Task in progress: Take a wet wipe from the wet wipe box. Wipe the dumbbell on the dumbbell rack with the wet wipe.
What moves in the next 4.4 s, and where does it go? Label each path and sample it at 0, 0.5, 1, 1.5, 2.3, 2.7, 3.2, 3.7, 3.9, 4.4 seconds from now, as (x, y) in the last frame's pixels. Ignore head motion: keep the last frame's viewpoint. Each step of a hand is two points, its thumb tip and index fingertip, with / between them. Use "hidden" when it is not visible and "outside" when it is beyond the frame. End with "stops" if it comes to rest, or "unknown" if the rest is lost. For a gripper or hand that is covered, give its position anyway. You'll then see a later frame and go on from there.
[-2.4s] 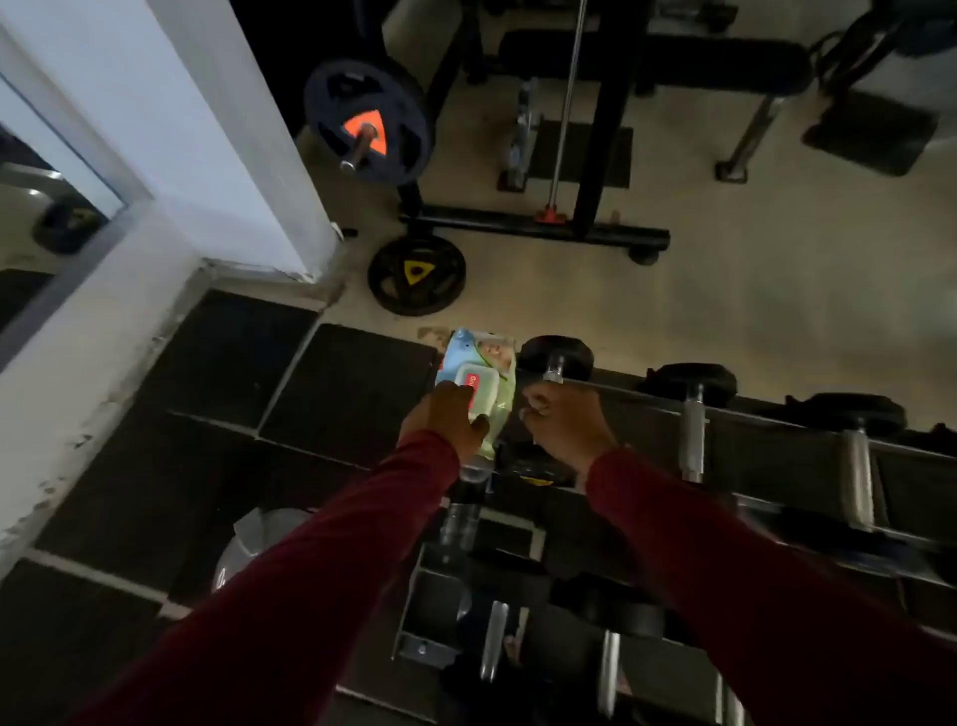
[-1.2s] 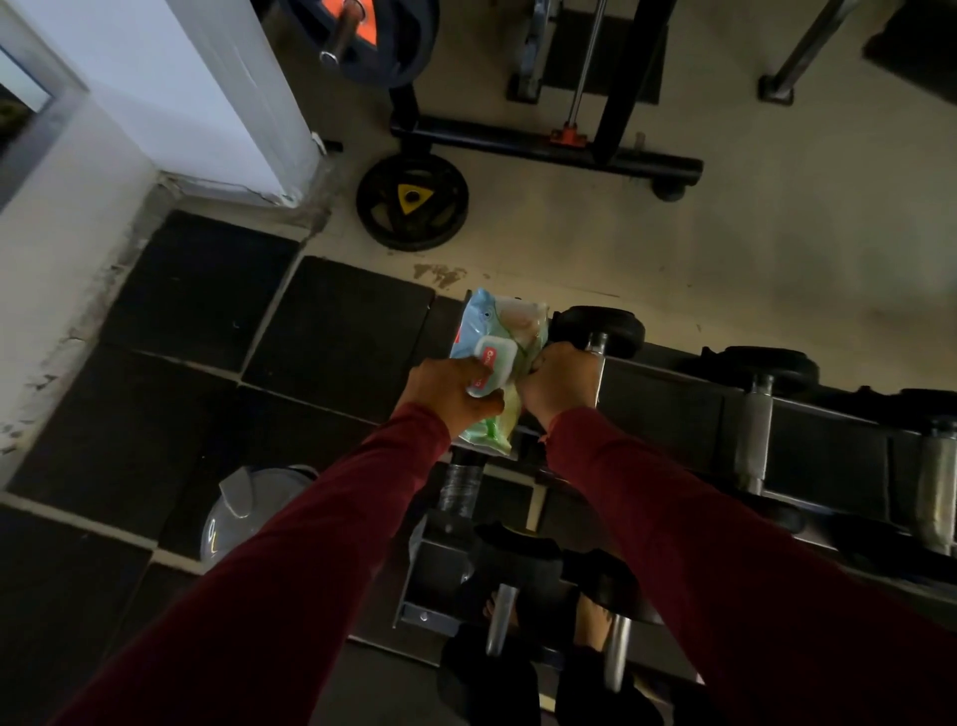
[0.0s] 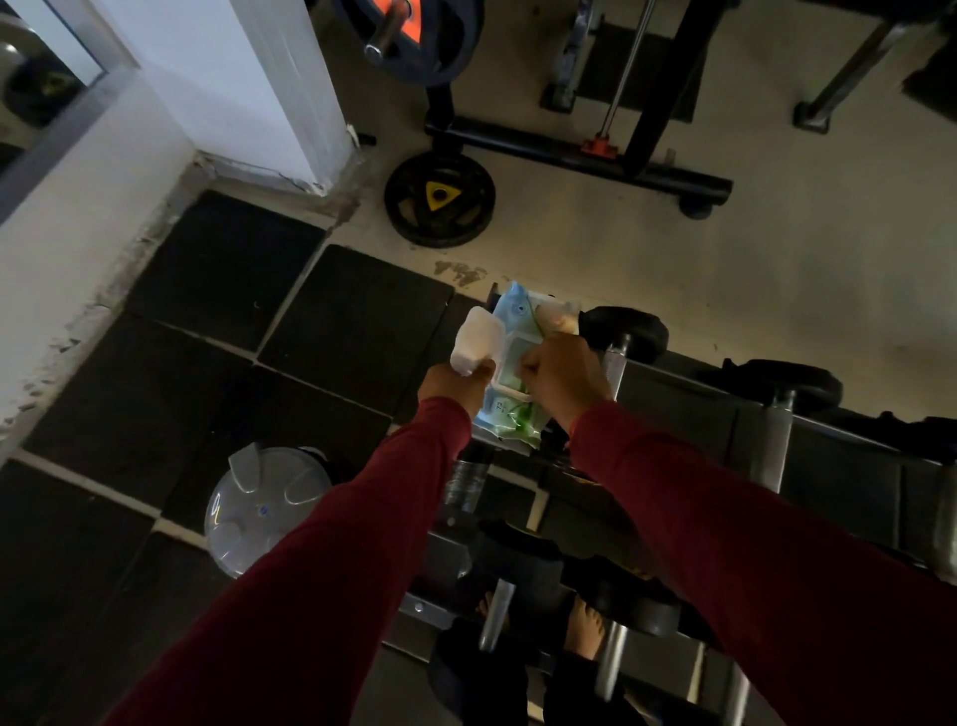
white wet wipe: hidden hidden hidden hidden (648, 381) (631, 432) (616, 429) (600, 426) (608, 433) (585, 416)
left hand: (494, 362)/(468, 377) (481, 357)/(466, 371) (483, 357)/(468, 371) (484, 357)/(471, 369) (498, 396)/(468, 365) (575, 445)/(575, 430) (592, 459)/(573, 431) (593, 460)/(573, 431) (594, 460)/(575, 433) (590, 465)/(564, 433)
right hand: (523, 356)/(526, 365) (522, 355)/(530, 358) (517, 383)/(533, 356) (521, 371)/(530, 360) (703, 379)/(702, 347) (635, 422)/(628, 421) (619, 432)/(611, 433) (618, 439)/(608, 428) (616, 434)/(607, 430) (576, 425)/(590, 422)

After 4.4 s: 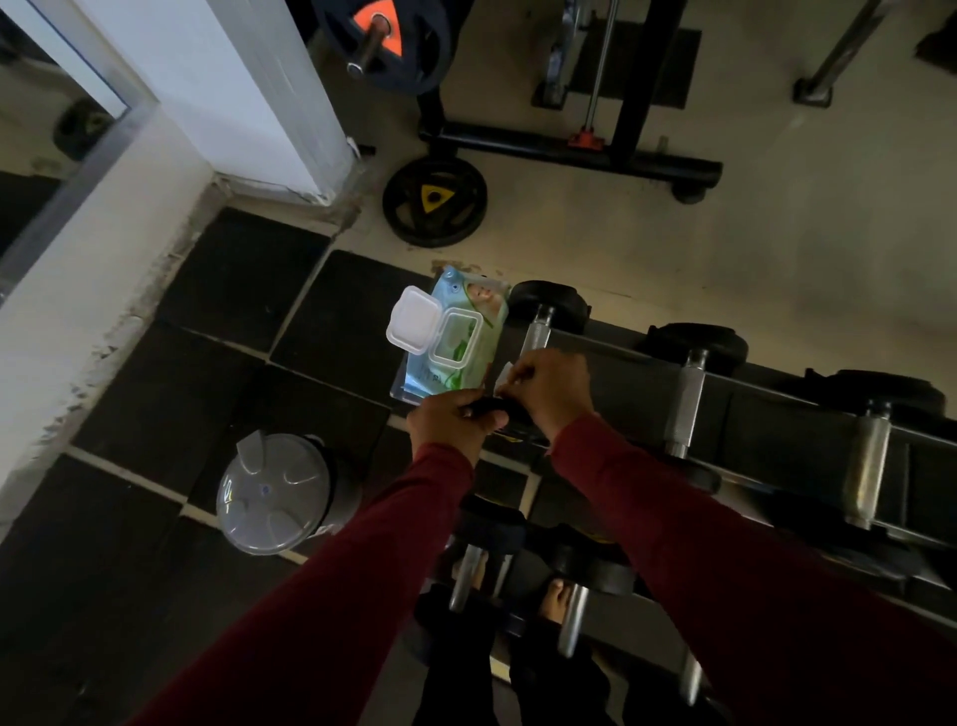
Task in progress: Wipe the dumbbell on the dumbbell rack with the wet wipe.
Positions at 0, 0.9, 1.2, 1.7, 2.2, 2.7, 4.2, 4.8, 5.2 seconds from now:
white wet wipe: (505, 379) (513, 386) (534, 335) (548, 327) (553, 336) (519, 332) (538, 326) (518, 329) (514, 368)
right hand: (498, 388)/(509, 384) (520, 385)/(524, 382) (544, 315)/(548, 315) (553, 318)/(534, 341) (546, 328)/(543, 349) (520, 363)/(516, 341) (541, 327)/(538, 326) (529, 334)/(525, 325) (520, 367)/(514, 363)

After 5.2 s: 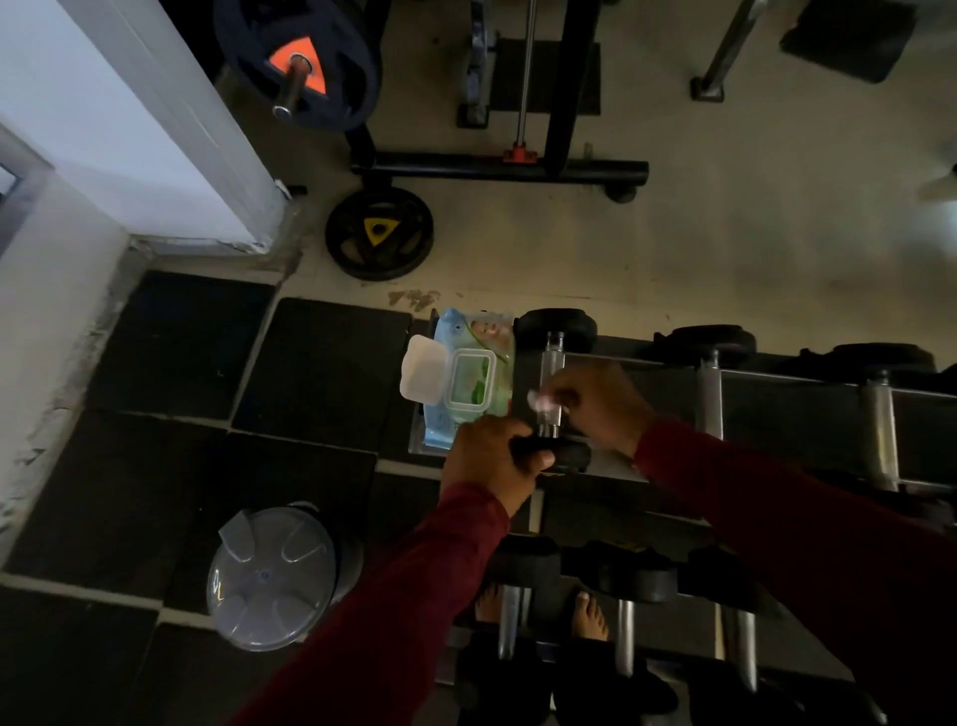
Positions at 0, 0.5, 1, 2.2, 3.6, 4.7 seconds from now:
white wet wipe: (541, 401) (608, 392) (591, 369) (544, 407) (721, 444) (701, 446)
left hand: (549, 455)/(533, 433) (583, 467)/(580, 442) (553, 486)/(568, 436) (555, 471)/(531, 431) (724, 487)/(713, 464) (723, 488)/(700, 462)
right hand: (548, 399)/(539, 396) (621, 406)/(616, 384) (602, 375)/(609, 357) (544, 424)/(544, 421) (732, 442)/(721, 435) (708, 447)/(710, 436)

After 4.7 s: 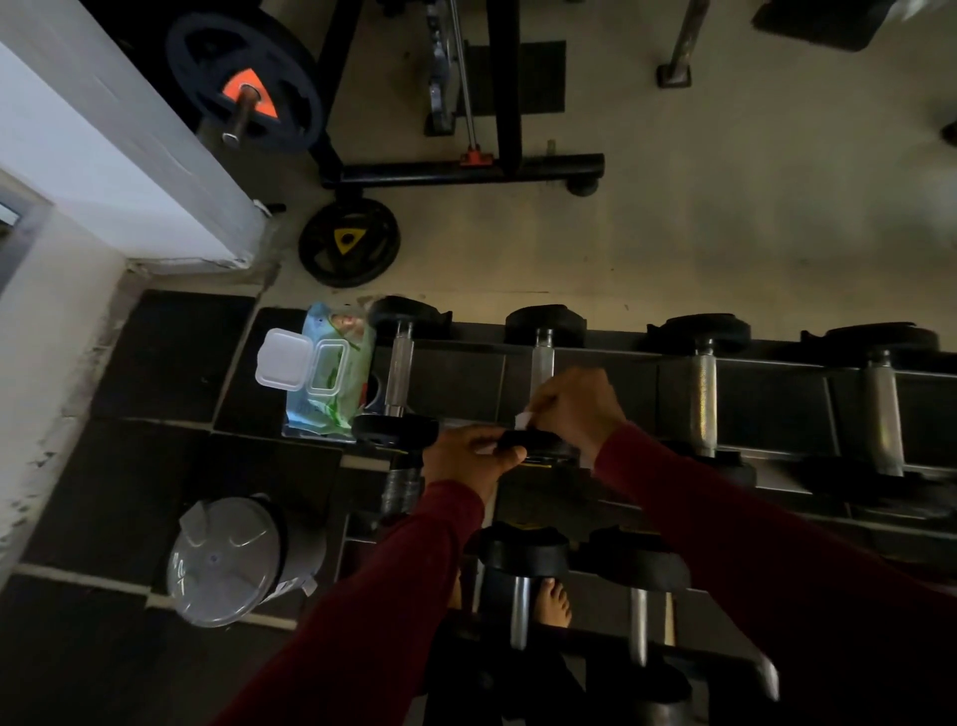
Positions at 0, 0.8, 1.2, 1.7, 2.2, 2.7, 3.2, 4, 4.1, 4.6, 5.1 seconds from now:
white wet wipe: (523, 419) (551, 349) (555, 350) (524, 359) (519, 365) (556, 346) (552, 382) (529, 379) (563, 377) (600, 372) (555, 353)
left hand: (525, 456)/(510, 433) (529, 449)/(510, 434) (529, 447)/(512, 434) (529, 446)/(509, 434) (530, 449)/(509, 434) (529, 451)/(509, 435) (529, 450)/(508, 433) (541, 450)/(544, 423) (561, 464)/(561, 430) (553, 480)/(570, 439) (543, 460)/(544, 422)
right hand: (531, 420)/(531, 410) (560, 346)/(564, 345) (560, 345)/(567, 346) (533, 360)/(524, 352) (525, 363)/(515, 357) (555, 338)/(561, 349) (554, 386)/(551, 390) (548, 388)/(538, 384) (573, 381)/(564, 364) (600, 381)/(604, 366) (550, 355)/(552, 352)

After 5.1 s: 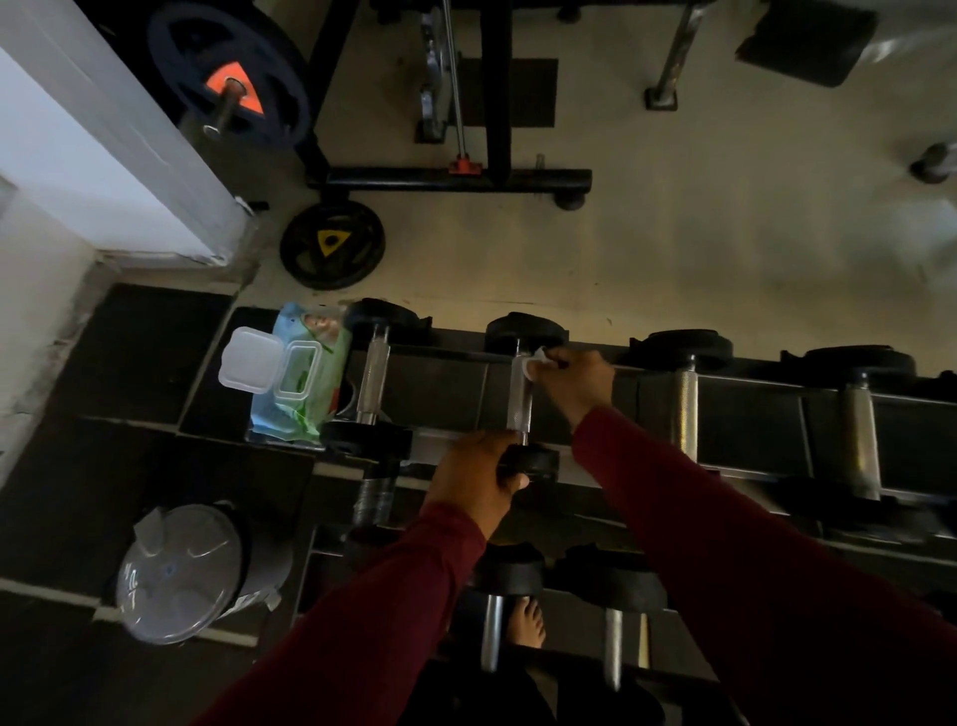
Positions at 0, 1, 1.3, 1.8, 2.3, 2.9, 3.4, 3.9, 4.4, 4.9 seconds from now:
white wet wipe: (535, 362) (502, 388) (491, 404) (651, 423) (707, 457) (706, 461) (673, 451) (662, 452) (696, 380) (698, 377)
left hand: (519, 474)/(522, 433) (512, 479)/(485, 439) (508, 478)/(486, 456) (556, 475)/(557, 445) (690, 498)/(674, 470) (690, 501)/(671, 472) (693, 507)/(670, 482) (692, 506)/(663, 481) stops
right hand: (530, 364)/(532, 361) (509, 383)/(510, 393) (493, 399)/(499, 399) (646, 424)/(640, 412) (709, 459)/(709, 455) (709, 452)/(712, 456) (667, 453)/(684, 448) (660, 451)/(669, 447) (697, 377)/(701, 381) (709, 366)/(701, 381)

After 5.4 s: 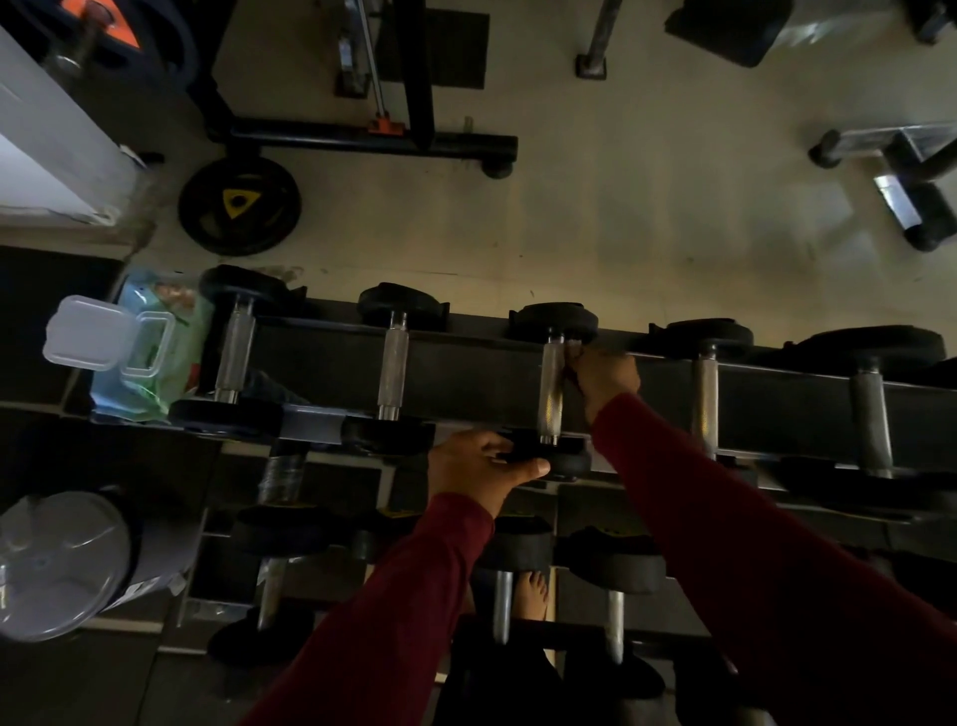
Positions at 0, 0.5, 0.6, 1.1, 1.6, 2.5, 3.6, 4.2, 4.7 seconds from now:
white wet wipe: (573, 350) (576, 348) (576, 349) (575, 348) (526, 356) (570, 345) (535, 363) (536, 375) (631, 387)
left hand: (548, 471)/(518, 450) (547, 468)/(516, 449) (547, 468)/(516, 449) (547, 469)/(515, 450) (548, 471)/(517, 448) (547, 470)/(518, 452) (545, 469)/(517, 454) (548, 470)/(521, 447) (565, 481)/(573, 448)
right hand: (569, 344)/(574, 356) (578, 346)/(579, 357) (576, 344)/(578, 356) (570, 347)/(574, 353) (541, 375)/(533, 353) (570, 342)/(572, 350) (543, 364)/(549, 360) (562, 397)/(546, 376) (632, 381)/(628, 378)

